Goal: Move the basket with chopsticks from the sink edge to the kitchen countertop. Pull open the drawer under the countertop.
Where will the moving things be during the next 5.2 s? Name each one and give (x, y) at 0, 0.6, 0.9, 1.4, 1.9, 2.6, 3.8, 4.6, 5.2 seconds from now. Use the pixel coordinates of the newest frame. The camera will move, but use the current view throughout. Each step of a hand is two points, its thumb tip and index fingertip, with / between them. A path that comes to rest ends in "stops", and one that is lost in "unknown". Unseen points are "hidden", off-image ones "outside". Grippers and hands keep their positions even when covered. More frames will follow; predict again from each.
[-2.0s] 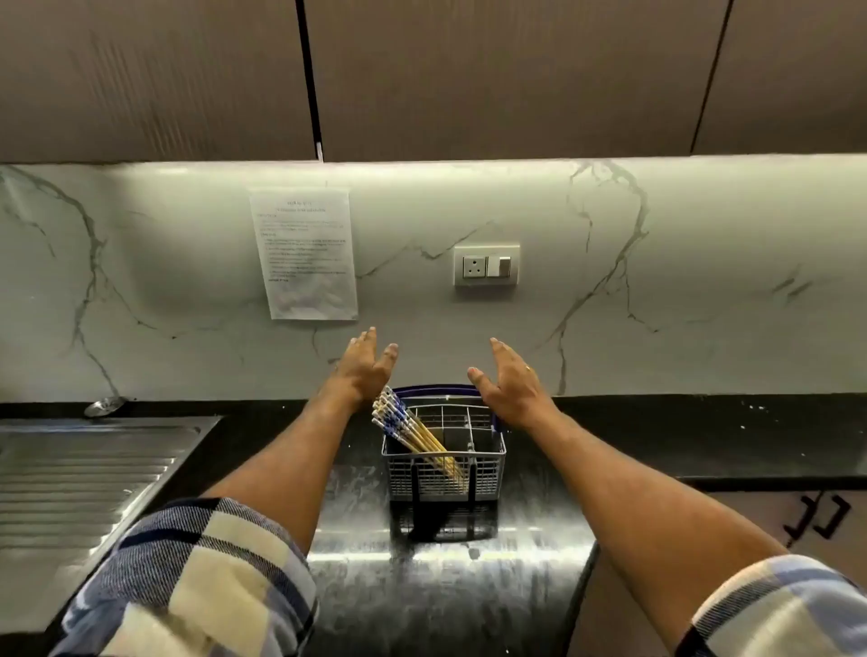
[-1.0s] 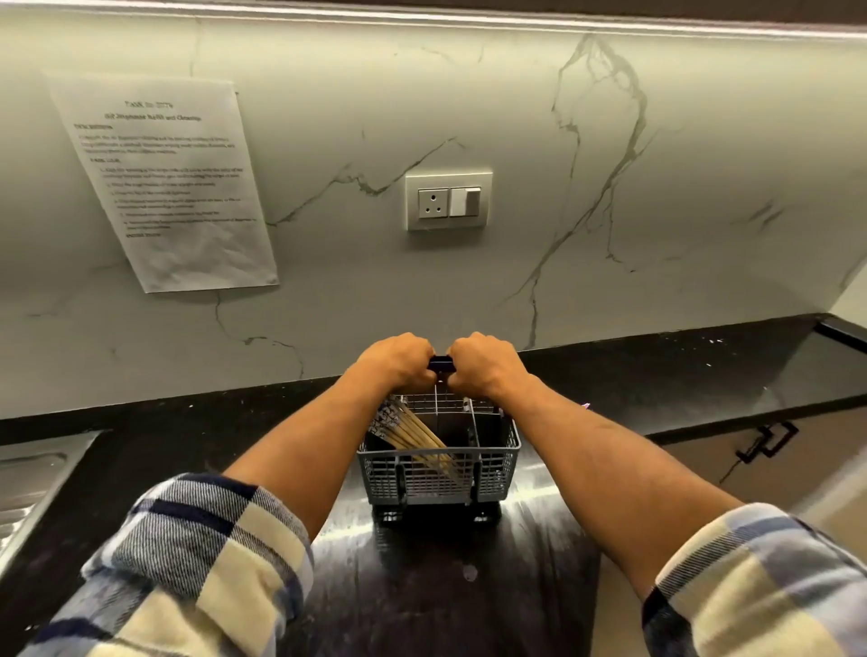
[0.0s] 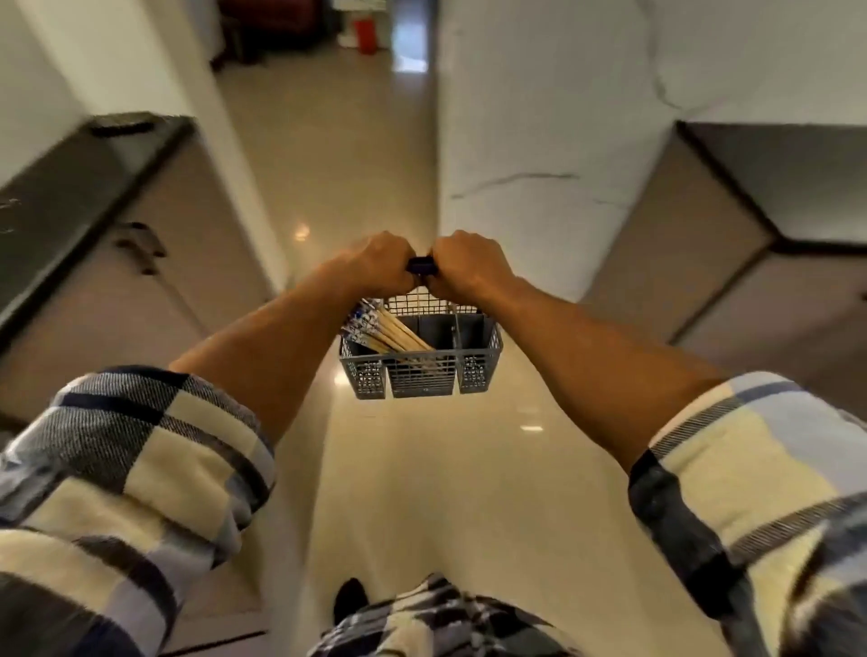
grey cutlery basket with purple handle: (421, 344) (820, 438) outside outside outside outside outside stops
left hand: (416, 278)/(406, 282) outside outside outside outside unknown
right hand: (427, 278)/(437, 280) outside outside outside outside unknown

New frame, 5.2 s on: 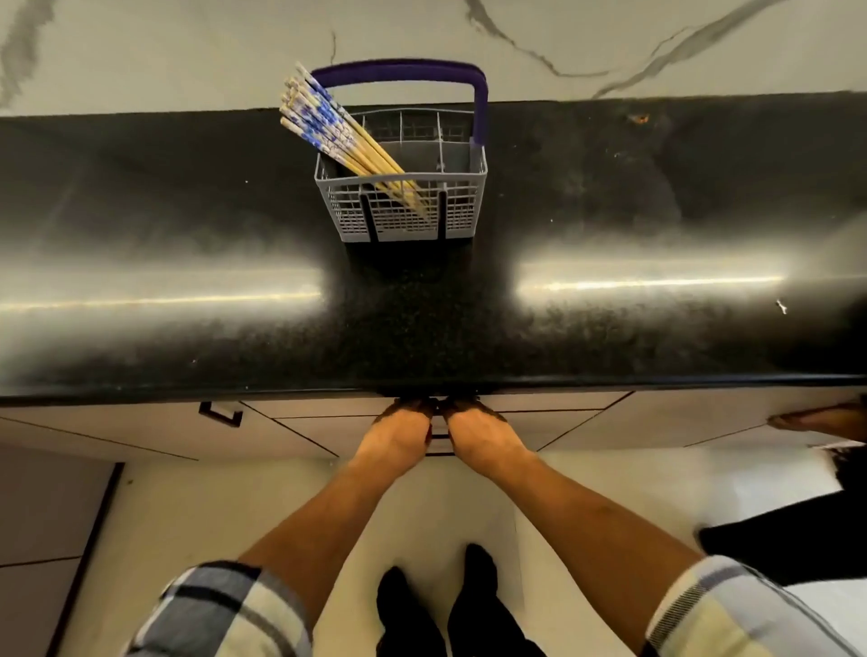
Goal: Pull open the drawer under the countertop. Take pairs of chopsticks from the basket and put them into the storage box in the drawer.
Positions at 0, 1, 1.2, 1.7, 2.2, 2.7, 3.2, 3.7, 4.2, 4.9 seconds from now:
kitchen drawer with black handle: (439, 405) (441, 454) (440, 477) (446, 505) (448, 537) (456, 428) stops
left hand: (429, 425)/(437, 402) (423, 506)/(427, 501) (422, 557)/(432, 548) (426, 637)/(424, 620) outside (350, 432)/(362, 416) (312, 206)/(321, 203) (330, 145)/(334, 144) (323, 130)/(329, 138) (289, 66)/(292, 73)
right hand: (446, 429)/(437, 406) (452, 521)/(447, 499) (450, 564)/(446, 536) unknown

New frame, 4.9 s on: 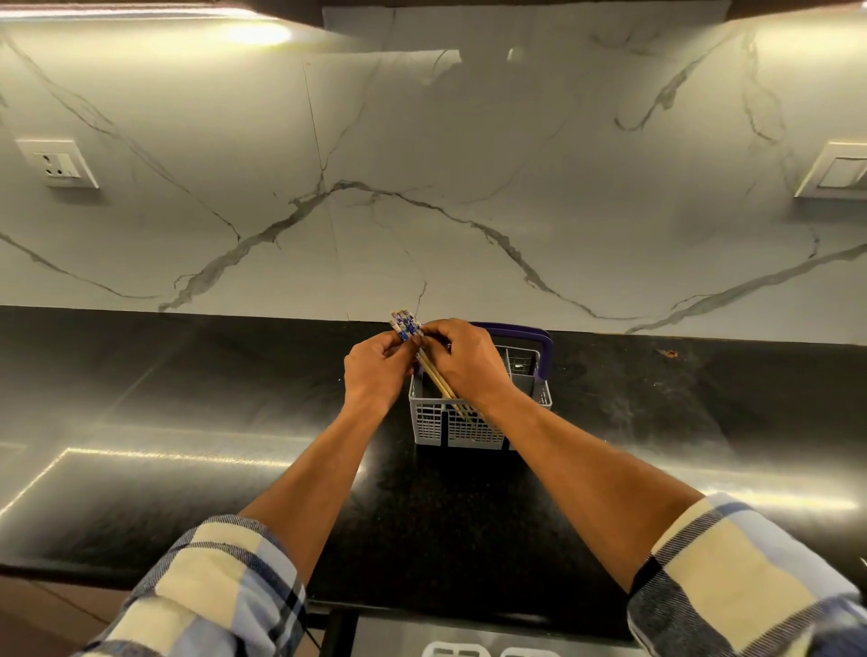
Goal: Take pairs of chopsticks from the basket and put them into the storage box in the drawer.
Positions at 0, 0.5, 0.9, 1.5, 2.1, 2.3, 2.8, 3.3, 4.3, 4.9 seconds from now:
pair of blue-patterned wooden chopsticks: (432, 371) (426, 340) (430, 335) (439, 271) (490, 264) (502, 275) (498, 286) (491, 284) (495, 336) (508, 469)
pair of blue-patterned wooden chopsticks: (438, 371) (433, 340) (437, 335) (447, 271) (500, 265) (514, 275) (510, 286) (506, 280) (512, 336) (529, 462)
left hand: (418, 334)/(420, 339) (416, 302)/(416, 298) (419, 298)/(422, 296) (437, 219)/(439, 218) (482, 194)/(487, 191) (495, 195)/(497, 192) (498, 207)/(502, 206) (498, 208)/(502, 207) (508, 259)/(511, 255) (516, 395)/(522, 380)
right hand: (424, 338)/(420, 332) (427, 305)/(422, 296) (430, 306)/(425, 301) (446, 228)/(438, 238) (497, 203)/(484, 204) (510, 203)/(501, 196) (519, 207)/(507, 207) (519, 207)/(510, 204) (516, 285)/(516, 290) (523, 449)/(516, 451)

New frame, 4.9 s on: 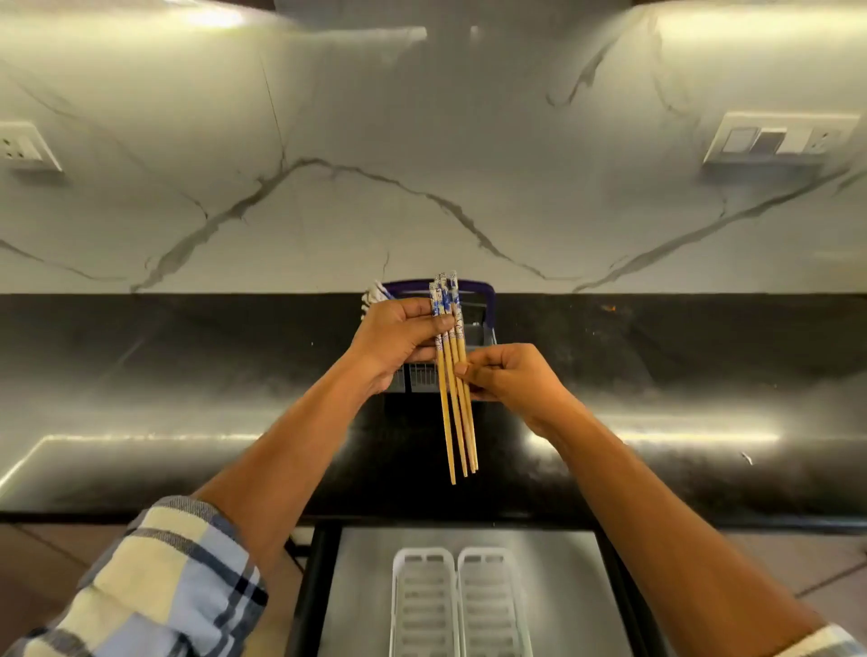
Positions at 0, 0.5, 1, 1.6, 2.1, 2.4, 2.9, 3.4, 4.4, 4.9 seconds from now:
pair of blue-patterned wooden chopsticks: (446, 383) (429, 586) (412, 647) outside outside outside outside outside outside (390, 642)
pair of blue-patterned wooden chopsticks: (462, 377) (498, 578) (478, 634) outside outside outside outside outside outside (464, 644)
left hand: (449, 324)/(454, 312) (428, 539)/(433, 524) (420, 593)/(425, 582) (423, 611)/(414, 619) (419, 611)/(414, 607) (413, 626)/(413, 615) outside/(416, 654) outside/(412, 627) outside/(406, 631) (377, 378)/(369, 370)
right hand: (458, 369)/(453, 371) (497, 580)/(489, 580) (475, 631)/(470, 635) outside outside outside outside outside outside (438, 391)/(438, 392)

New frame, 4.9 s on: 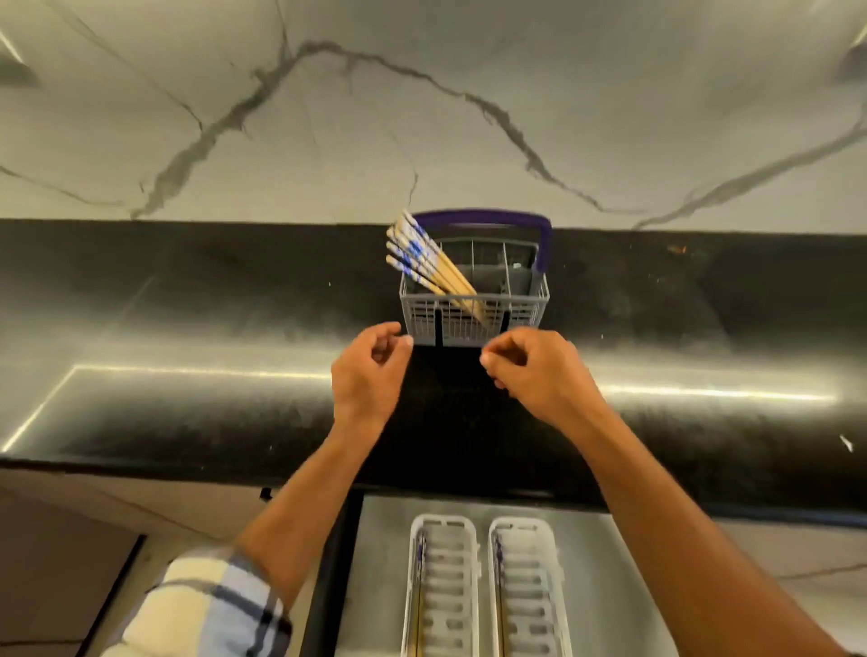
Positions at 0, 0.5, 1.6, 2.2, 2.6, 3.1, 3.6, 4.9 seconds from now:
pair of blue-patterned wooden chopsticks: hidden hidden (353, 43) (546, 354) (530, 610) (518, 625) (509, 630) (509, 629)
left hand: (407, 334)/(396, 322) (407, 253)/(414, 262) (361, 10)/(366, 7) (538, 258)/(539, 258) (535, 528)/(535, 530) (498, 557)/(496, 556) (472, 559)/(474, 562) (472, 558)/(474, 564)
right hand: (481, 353)/(481, 355) (423, 261)/(426, 265) (412, 184)/(404, 187) (526, 403)/(520, 407) (520, 651)/outside outside (528, 652)/(527, 652) outside

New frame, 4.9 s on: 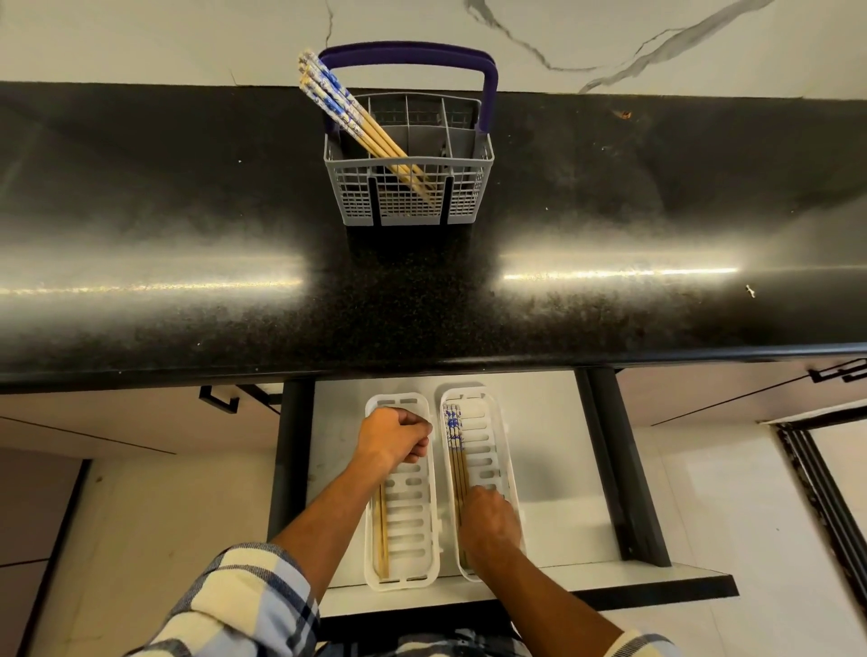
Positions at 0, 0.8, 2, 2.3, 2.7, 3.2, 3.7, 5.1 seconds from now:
pair of patterned wooden chopsticks: hidden hidden outside outside (460, 179) (482, 475) (482, 464) (470, 479)
left hand: (426, 426)/(428, 430) (325, 107)/(317, 110) outside outside (431, 82)/(439, 74) (468, 409)/(471, 403) (477, 406)/(472, 399) (426, 407)/(421, 405)
right hand: (455, 510)/(464, 499) (357, 133)/(357, 132) outside outside (468, 265)/(461, 270) (482, 501)/(477, 502) (482, 472)/(478, 482) (473, 485)/(479, 476)

